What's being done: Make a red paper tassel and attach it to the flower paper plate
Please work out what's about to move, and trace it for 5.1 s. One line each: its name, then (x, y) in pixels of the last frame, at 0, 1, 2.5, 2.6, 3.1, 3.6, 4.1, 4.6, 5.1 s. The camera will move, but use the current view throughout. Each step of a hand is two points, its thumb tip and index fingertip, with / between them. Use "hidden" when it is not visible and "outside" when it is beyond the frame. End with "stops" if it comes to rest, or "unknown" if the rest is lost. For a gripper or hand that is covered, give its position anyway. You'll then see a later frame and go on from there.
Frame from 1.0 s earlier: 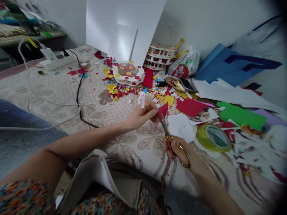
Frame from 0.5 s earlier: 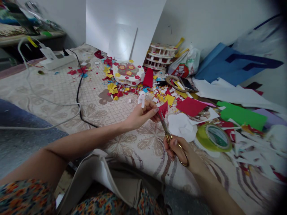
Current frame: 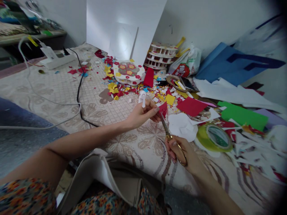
right hand: (169, 140)/(169, 151) (176, 142)/(165, 152) (174, 142)/(166, 153) (175, 142)/(166, 153) (171, 140)/(169, 152) (169, 140)/(170, 153) (170, 139)/(171, 152) (170, 141)/(170, 152) (174, 141)/(170, 154)

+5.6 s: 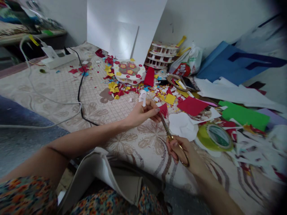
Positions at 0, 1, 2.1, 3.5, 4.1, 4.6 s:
red fringed paper strip: (163, 110) (163, 111) (163, 110) (169, 118) (169, 124) (166, 127)
gold-handled scissors: (170, 137) (170, 138) (170, 136) (184, 143) stops
left hand: (163, 110)/(156, 111) (162, 110)/(157, 112) (162, 110)/(156, 112) (161, 119)/(154, 120) (164, 123)/(160, 122) (163, 125)/(157, 124)
right hand: (170, 138)/(171, 151) (171, 141)/(171, 154) (165, 140)/(172, 152) (176, 116)/(175, 114) (174, 121)/(175, 118) (171, 124)/(171, 121)

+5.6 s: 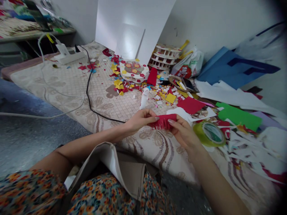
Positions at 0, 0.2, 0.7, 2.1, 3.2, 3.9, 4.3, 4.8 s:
gold-handled scissors: (180, 135) (180, 135) (180, 133) (172, 155) (164, 154) (163, 151) stops
right hand: (168, 120)/(168, 117) (177, 119)/(176, 118) (180, 135)/(181, 134) (178, 172)/(164, 162) (168, 164)/(160, 165) (167, 161)/(159, 164) stops

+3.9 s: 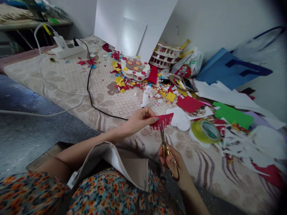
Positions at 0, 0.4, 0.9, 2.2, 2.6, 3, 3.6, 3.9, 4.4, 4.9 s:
right hand: (169, 155)/(161, 159) (167, 156)/(160, 159) (167, 155)/(161, 159) (165, 153)/(162, 159) (165, 151)/(162, 158) stops

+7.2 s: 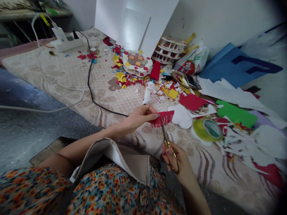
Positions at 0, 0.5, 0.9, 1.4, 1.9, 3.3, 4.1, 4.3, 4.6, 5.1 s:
gold-handled scissors: (167, 143) (166, 145) (193, 140) (188, 116) (189, 116) (172, 150) (165, 149) (165, 148) stops
left hand: (161, 116)/(155, 116) (160, 116)/(155, 116) (161, 116)/(156, 117) (161, 120)/(156, 120) (161, 122)/(156, 121) (161, 121)/(156, 118) (161, 119)/(157, 116) stops
right hand: (165, 146)/(164, 156) (166, 149)/(162, 155) (186, 143)/(181, 144) (173, 122)/(178, 121) (174, 122)/(179, 122) (175, 159)/(165, 159) (167, 157)/(161, 161) (166, 154)/(160, 159) (166, 153)/(160, 159) (165, 151)/(161, 159)

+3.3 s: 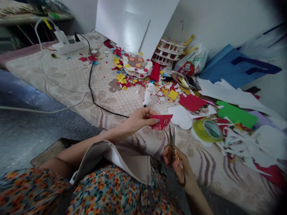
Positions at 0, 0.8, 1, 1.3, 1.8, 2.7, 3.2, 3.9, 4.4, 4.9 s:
red fringed paper strip: (162, 121) (162, 118) (162, 118) (162, 117) (162, 116) stops
gold-handled scissors: (172, 150) (165, 150) (165, 148) (165, 148) (165, 146) stops
right hand: (176, 160)/(166, 160) (167, 157)/(161, 162) (166, 155)/(161, 160) (166, 154)/(161, 160) (165, 152)/(162, 160) (164, 151)/(161, 158) stops

